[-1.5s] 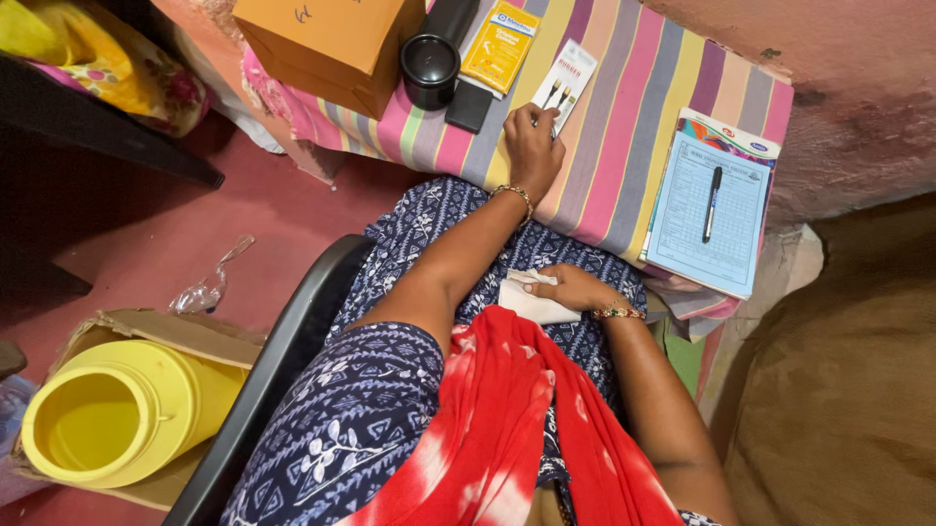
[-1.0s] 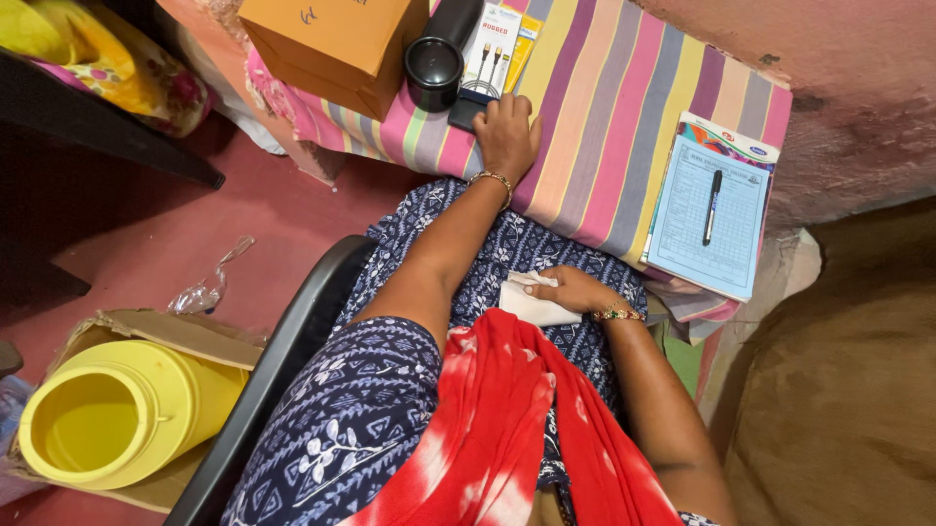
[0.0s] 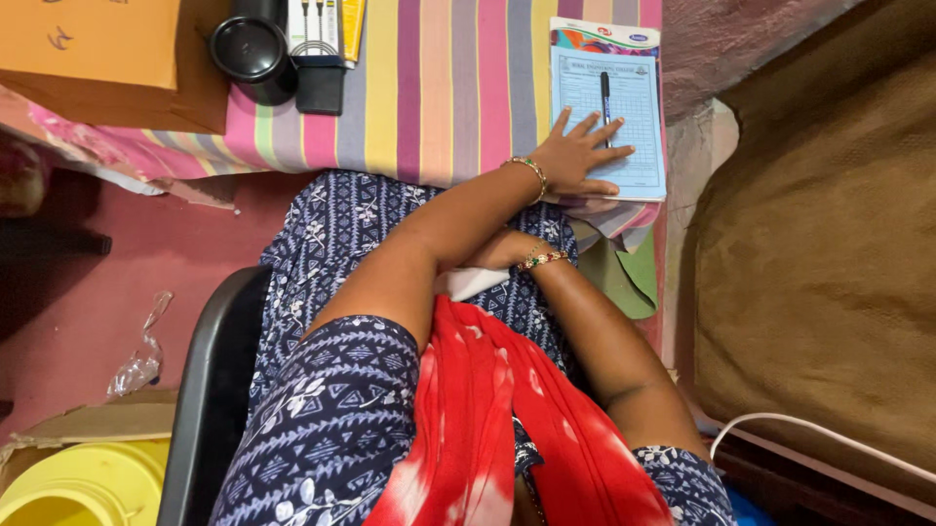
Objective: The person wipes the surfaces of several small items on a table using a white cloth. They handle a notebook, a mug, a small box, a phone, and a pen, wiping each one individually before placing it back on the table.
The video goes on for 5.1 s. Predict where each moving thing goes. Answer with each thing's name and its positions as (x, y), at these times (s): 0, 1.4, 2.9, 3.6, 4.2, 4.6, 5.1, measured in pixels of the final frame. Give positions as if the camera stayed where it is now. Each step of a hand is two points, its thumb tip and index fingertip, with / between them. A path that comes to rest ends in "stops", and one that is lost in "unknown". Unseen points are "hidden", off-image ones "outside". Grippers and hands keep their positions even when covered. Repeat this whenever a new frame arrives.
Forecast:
pen with black cap: (605, 105) (371, 34) (384, 55) stops
light blue printed card: (608, 123) (588, 110) (584, 95) (200, 46) (112, 103) stops
notebook with colorful portrait cover: (604, 38) (604, 38) (604, 38) (604, 38) (618, 97) (526, 81) (461, 111)
white cloth: (471, 282) (456, 266) (591, 130) (590, 128) (640, 129) (543, 143) (571, 142)
left hand: (616, 196)/(628, 150) (470, 123)/(413, 63) (551, 135)/(538, 119) (147, 52)/(147, 44) (422, 164)/(394, 107) (433, 178)/(431, 158) (425, 177)/(422, 154)
right hand: (452, 261)/(443, 230) (452, 261)/(464, 257) (619, 162)/(610, 125) (614, 156)/(600, 127) (652, 162)/(653, 131) (566, 163)/(554, 140) (603, 162)/(585, 136)

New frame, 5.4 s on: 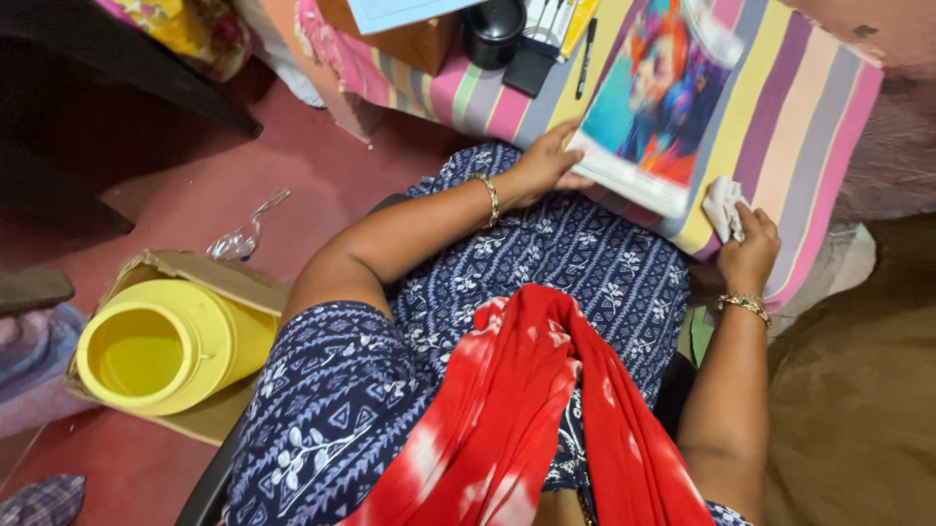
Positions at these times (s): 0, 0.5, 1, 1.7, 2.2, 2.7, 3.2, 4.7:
notebook with colorful portrait cover: (658, 99) outside outside stops
white cloth: (722, 207) (721, 209) (727, 209) (683, 176) (729, 114) (803, 100) (825, 70) (641, 109)
left hand: (582, 154)/(587, 120) (470, 0)/outside (594, 147)/(542, 78) (595, 207)/(618, 119) (607, 202)/(613, 91) (609, 200)/(623, 96) (623, 201)/(628, 109) (622, 189)/(630, 105)
right hand: (742, 241)/(740, 205) (740, 241)/(738, 204) (756, 240)/(746, 211) (688, 196)/(689, 181) (711, 141)/(704, 122) (814, 102)/(820, 94) (810, 66)/(802, 61) (665, 144)/(646, 129)

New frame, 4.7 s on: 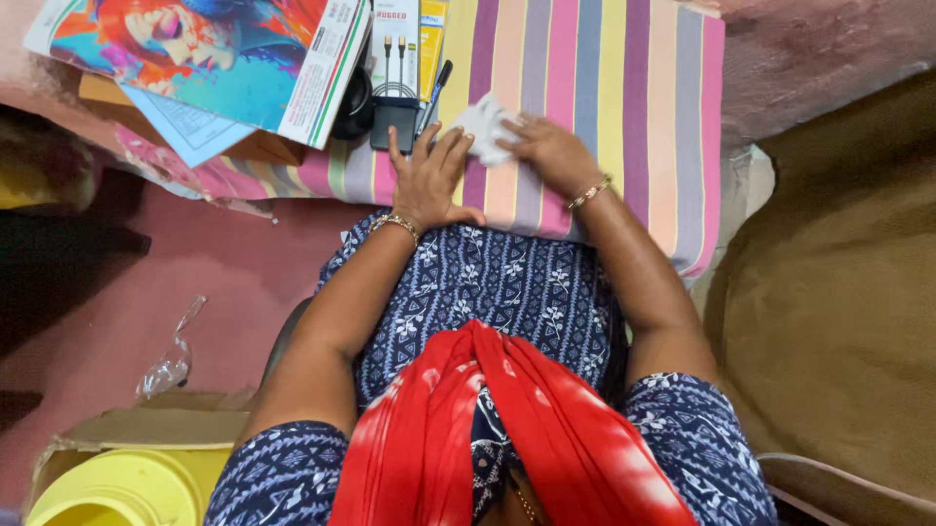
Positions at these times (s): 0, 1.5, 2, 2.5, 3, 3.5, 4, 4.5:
notebook with colorful portrait cover: (202, 44) (202, 44) (202, 44) (202, 44) (202, 44) (264, 84) (459, 88) (491, 122)
white cloth: (486, 129) (635, 99) (710, 191) (467, 267) (461, 273) (454, 280) (683, 137) (572, 156)
left hand: (491, 221)/(464, 138) (496, 215)/(463, 136) (489, 201)/(463, 140) (433, 170)/(429, 129) (295, 124)/(284, 114) (300, 113)/(317, 122) (490, 135)/(497, 119) (505, 203)/(467, 151)
right hand: (523, 152)/(499, 145) (606, 125)/(589, 100) (717, 227)/(701, 227) (526, 295)/(491, 285) (819, 142)/(817, 125) (502, 295)/(474, 299) (712, 163)/(710, 130) (525, 188)/(545, 143)

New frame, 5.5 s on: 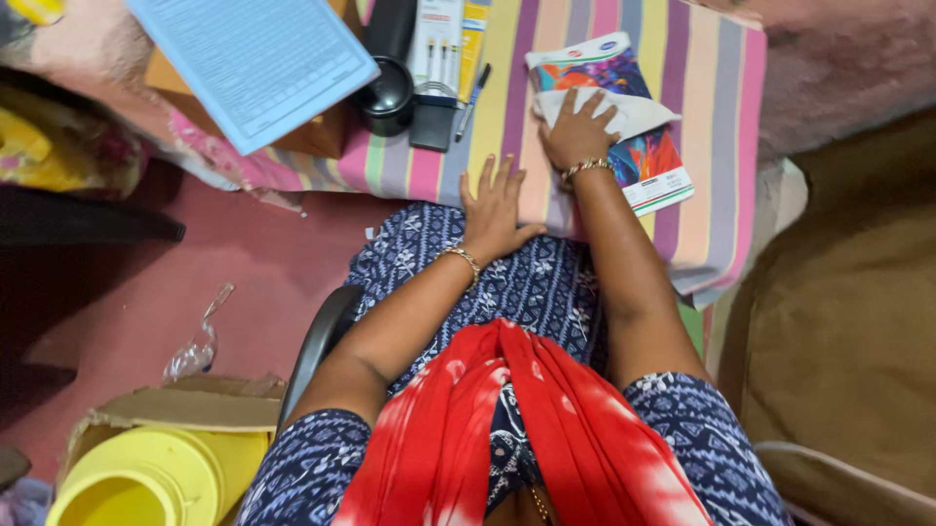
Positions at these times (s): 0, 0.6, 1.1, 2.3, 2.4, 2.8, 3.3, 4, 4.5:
light blue printed card: (254, 53) (254, 53) (254, 53) (254, 53) (254, 53) (286, 99) (448, 78) (586, 144) (593, 137)
notebook with colorful portrait cover: (610, 126) (708, 174) (700, 170) stops
white cloth: (614, 113) (711, 158) (727, 144) (613, 202) (612, 200) (604, 195) (634, 194) (632, 272) (622, 277)
left hand: (544, 233)/(522, 172) (539, 233)/(522, 174) (535, 233)/(518, 174) (531, 194)/(513, 145) (485, 156)/(468, 111) (329, 97)/(303, 71) (476, 99)/(470, 82) (535, 208)/(541, 194) (553, 221)/(557, 181)
right hand: (540, 128)/(577, 89) (639, 128)/(687, 118) (655, 139)/(679, 114) (560, 246)/(576, 200) (565, 247)/(573, 198) (572, 245)/(570, 194) (645, 214)/(616, 184) (615, 243)/(606, 231) (600, 254)/(590, 241)

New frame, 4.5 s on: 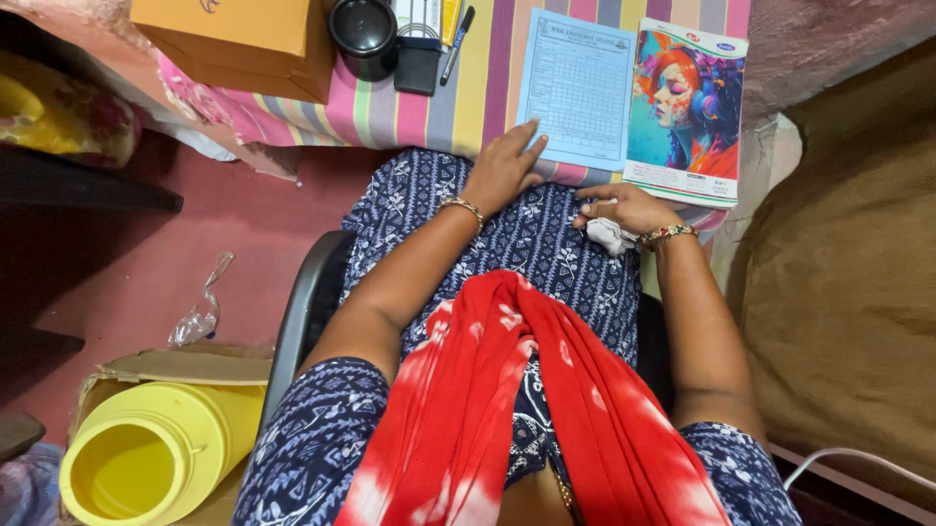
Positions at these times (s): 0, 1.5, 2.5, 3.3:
light blue printed card: (578, 91) (578, 91) (634, 98) (679, 119)
white cloth: (608, 232) (626, 226) (655, 195) (691, 211)
left hand: (538, 177)/(541, 136) (549, 137)/(522, 94) (584, 150)/(575, 111) (528, 195)/(548, 132)
right hand: (586, 209)/(576, 199) (610, 195)/(604, 187) (670, 148)/(669, 140) (729, 174)/(738, 176)

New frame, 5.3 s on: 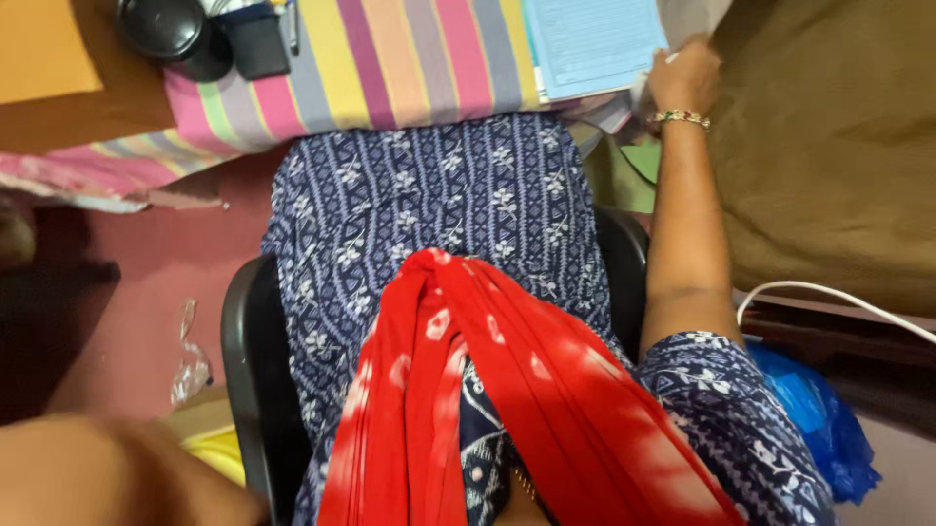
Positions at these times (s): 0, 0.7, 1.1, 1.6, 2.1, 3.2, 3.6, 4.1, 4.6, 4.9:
light blue printed card: (595, 35) (580, 49) stops
white cloth: (648, 96) (544, 105) (497, 132) (510, 125) (436, 105) (417, 82) (434, 121) (437, 89) (451, 120) (506, 56)
black lidded mug: (175, 32) (175, 32) (252, 58) (349, 90) (393, 111) (395, 112) (398, 101) (393, 84) (399, 86) (472, 18)
right hand: (659, 51)/(677, 52) (526, 83)/(544, 74) (485, 143)/(489, 103) (501, 141)/(503, 108) (433, 106)/(438, 76) (440, 107)/(409, 76) (459, 142)/(427, 125) (428, 130)/(405, 115) (423, 123)/(436, 94) (481, 53)/(501, 31)

